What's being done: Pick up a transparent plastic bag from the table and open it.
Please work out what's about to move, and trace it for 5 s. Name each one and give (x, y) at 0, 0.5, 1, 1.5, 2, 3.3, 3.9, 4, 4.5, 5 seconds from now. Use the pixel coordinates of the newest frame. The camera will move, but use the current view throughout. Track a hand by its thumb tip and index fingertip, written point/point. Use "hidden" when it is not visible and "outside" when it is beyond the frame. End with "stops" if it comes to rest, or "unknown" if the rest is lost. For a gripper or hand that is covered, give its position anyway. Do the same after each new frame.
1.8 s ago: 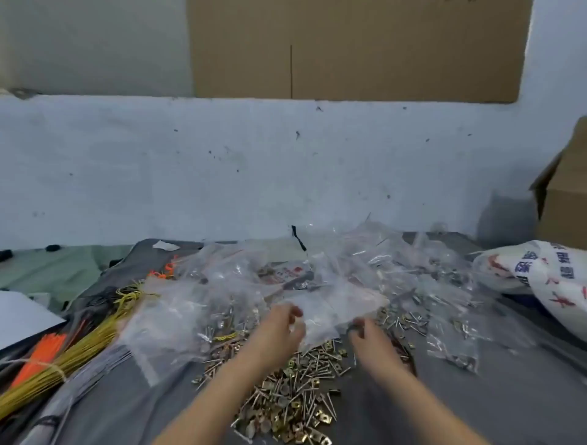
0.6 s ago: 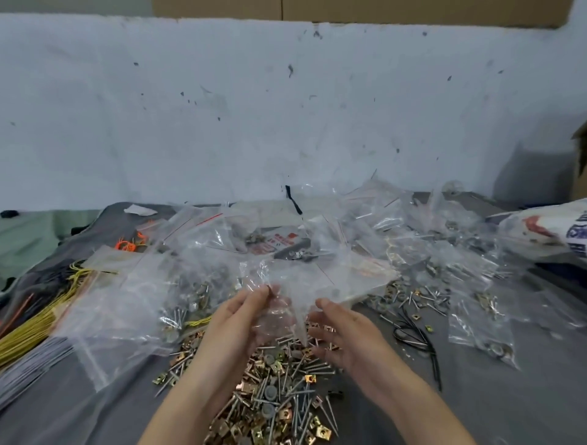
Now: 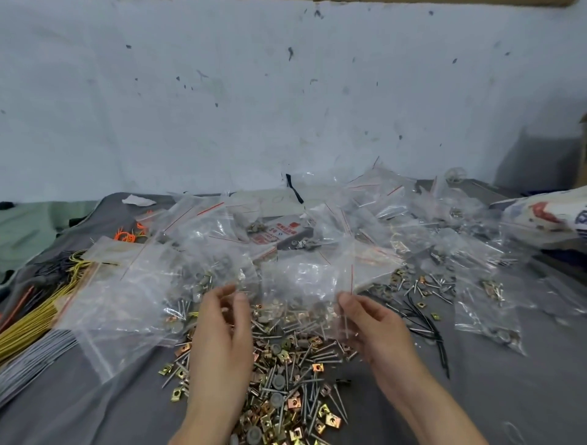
clear zip bag with red strip: (310, 292) (326, 300) (330, 316) (321, 329) (333, 347) (345, 325) (342, 319) (343, 319) (389, 289) (481, 277)
small grey round cap: hidden hidden hidden hidden hidden (288, 328) (316, 293) (329, 300) hidden hidden
left hand: (245, 294)/(245, 289) (319, 298)/(334, 302) (317, 329)/(318, 322) (314, 318)/(326, 330) (347, 347)/(349, 333) (298, 330)/(295, 332) (315, 296)/(320, 287) (325, 300)/(327, 292) (332, 286)/(344, 280) (371, 274)/(375, 262)
right hand: (341, 301)/(330, 306) (315, 301)/(326, 313) (339, 317)/(344, 308) (309, 354)/(315, 306) (321, 365)/(323, 313) (340, 342)/(347, 290) (332, 337)/(344, 283) (331, 336)/(345, 283) (371, 300)/(396, 258) (479, 256)/(511, 240)

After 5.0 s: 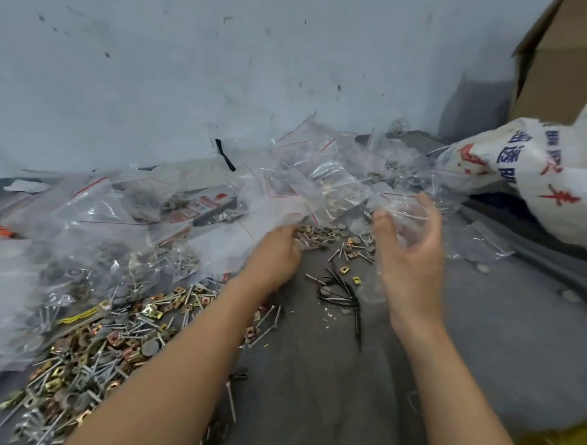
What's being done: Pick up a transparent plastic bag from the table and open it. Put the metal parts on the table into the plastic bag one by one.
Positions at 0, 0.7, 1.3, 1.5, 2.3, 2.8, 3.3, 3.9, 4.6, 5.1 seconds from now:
clear zip bag with red strip: (390, 234) (413, 235) (401, 232) (395, 234) (399, 235) (325, 234) (261, 276) (222, 298) stops
left hand: (291, 242)/(298, 229) (373, 240)/(361, 230) (364, 254)/(367, 253) (339, 251)/(332, 241) (368, 270)/(358, 262) (279, 285)/(276, 276) (202, 302)/(209, 299) (155, 298)/(163, 282) (146, 286)/(157, 291) (189, 287)/(194, 275)
right hand: (383, 210)/(422, 187) (419, 202)/(450, 188) (405, 200)/(437, 185) (394, 205)/(424, 188) (401, 202)/(429, 186) (310, 233)/(336, 195) (245, 295)/(259, 241) (216, 321)/(222, 261) stops

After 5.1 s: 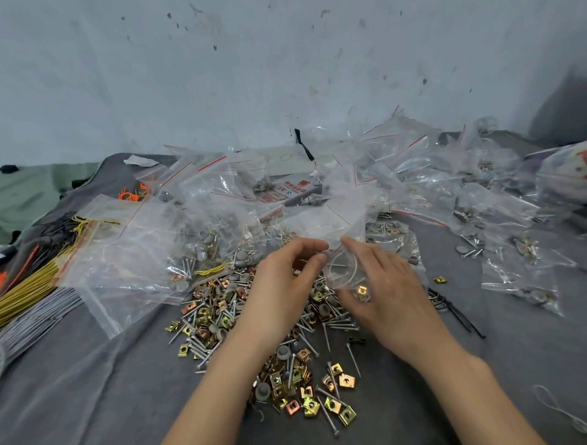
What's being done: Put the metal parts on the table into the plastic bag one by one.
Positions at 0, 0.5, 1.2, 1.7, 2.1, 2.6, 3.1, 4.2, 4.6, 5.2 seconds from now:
clear zip bag with red strip: (344, 270) (356, 264) (412, 253) (357, 260) (345, 269) (348, 266) (355, 262) (352, 263) (345, 267) (340, 270)
left hand: (325, 255)/(329, 246) (316, 263)/(323, 255) (320, 275)/(322, 268) (312, 233)/(317, 224) (325, 245)/(330, 233) (303, 243)/(308, 231) (315, 303)/(321, 283) (284, 271)/(293, 257) (269, 261)/(278, 251) (305, 229)/(312, 211)
right hand: (338, 290)/(343, 239) (346, 282)/(355, 231) (415, 222)/(419, 201) (345, 275)/(356, 225) (332, 287)/(340, 232) (338, 283)/(346, 230) (345, 278)/(354, 228) (344, 276)/(352, 228) (337, 282)/(344, 231) (332, 286)/(340, 232)

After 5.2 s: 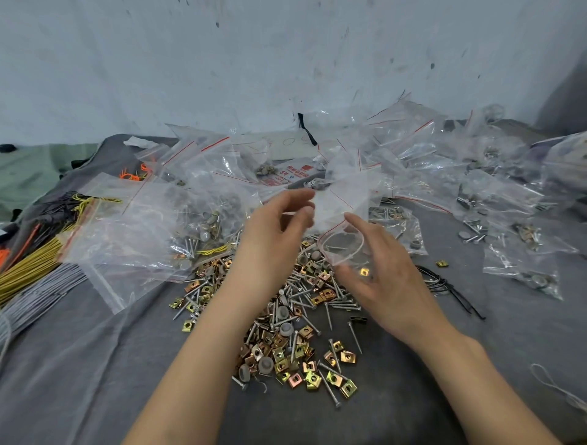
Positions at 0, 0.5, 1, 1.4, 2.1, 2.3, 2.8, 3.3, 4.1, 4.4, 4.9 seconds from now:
left hand: (310, 207)/(318, 189) (290, 272)/(289, 266) (282, 264)/(286, 262) (268, 234)/(275, 232) (239, 213)/(245, 201) (216, 252)/(217, 250) (239, 273)/(218, 262) (281, 284)/(265, 245) (236, 253)/(242, 243) (249, 260)/(283, 234) (265, 254)/(276, 250)

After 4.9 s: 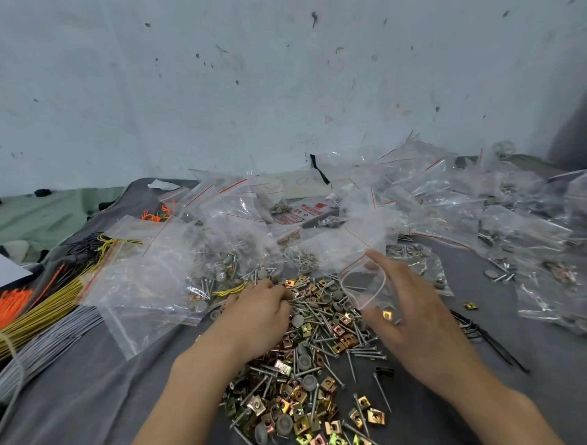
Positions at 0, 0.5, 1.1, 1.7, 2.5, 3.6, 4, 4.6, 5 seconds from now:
clear zip bag with red strip: (366, 286) (368, 287) (370, 287) (362, 293) (370, 287) (395, 288) (385, 287) (405, 286) (404, 287)
left hand: (282, 296)/(293, 290) (300, 303)/(299, 290) (299, 298)/(309, 293) (283, 286)/(286, 301) (314, 260)/(319, 253) (326, 236)/(340, 234) (359, 243)/(370, 236) (326, 323)/(323, 311) (322, 320)/(323, 315)
right hand: (363, 309)/(364, 252) (364, 309)/(366, 253) (366, 307)/(367, 251) (357, 317)/(361, 255) (360, 308)/(369, 247) (374, 275)/(391, 230) (362, 288)/(374, 235) (395, 262)/(402, 223) (392, 263)/(399, 225)

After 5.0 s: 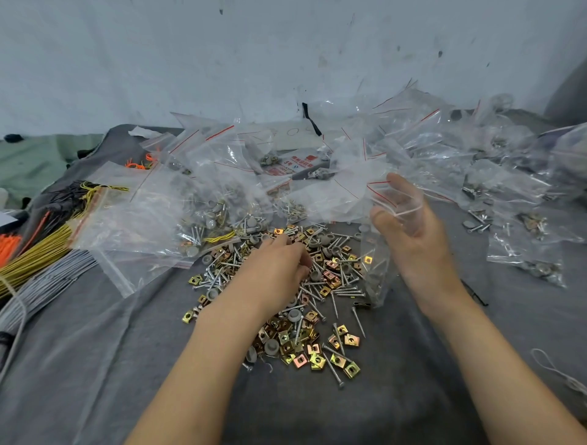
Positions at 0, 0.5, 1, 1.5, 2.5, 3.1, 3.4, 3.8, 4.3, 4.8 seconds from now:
clear zip bag with red strip: (385, 231) (387, 231) (383, 231) (382, 231) (355, 237) (369, 236) (376, 233) stops
long silver screw: hidden hidden hidden (267, 216) (342, 208) hidden hidden hidden hidden hidden
left hand: (308, 263)/(309, 259) (295, 256)/(298, 254) (291, 232)/(303, 230) (267, 226)/(266, 206) (341, 189)/(348, 180) (307, 223)/(311, 216) (320, 280)/(317, 259) (312, 257)/(318, 259) (314, 270)/(324, 255) (325, 266)/(322, 253)
right hand: (376, 208)/(386, 173) (375, 209)/(387, 175) (372, 208)/(386, 173) (369, 210)/(382, 174) (331, 234)/(344, 187) (359, 215)/(367, 178) (364, 212)/(374, 175) stops

